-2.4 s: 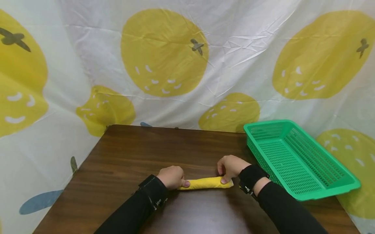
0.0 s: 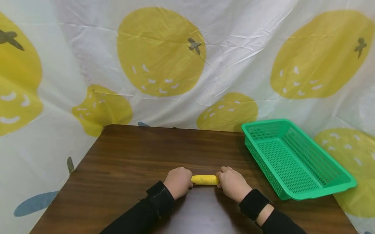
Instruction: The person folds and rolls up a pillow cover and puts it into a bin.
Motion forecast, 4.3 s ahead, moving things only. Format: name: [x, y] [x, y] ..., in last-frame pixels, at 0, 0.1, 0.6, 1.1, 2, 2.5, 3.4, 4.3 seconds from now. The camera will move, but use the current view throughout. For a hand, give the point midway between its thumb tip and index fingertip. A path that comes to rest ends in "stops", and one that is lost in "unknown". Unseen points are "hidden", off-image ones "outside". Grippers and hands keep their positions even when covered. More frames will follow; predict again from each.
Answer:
yellow pillow cover: [204, 180] [204, 180] [205, 192] [204, 195] [208, 187] [215, 185] [312, 122] [297, 148]
left hand: [188, 178] [188, 179] [188, 189] [187, 192] [193, 186] [192, 183] [175, 171] [174, 174]
right hand: [214, 178] [214, 177] [214, 184] [213, 190] [207, 178] [216, 177] [300, 122] [287, 144]

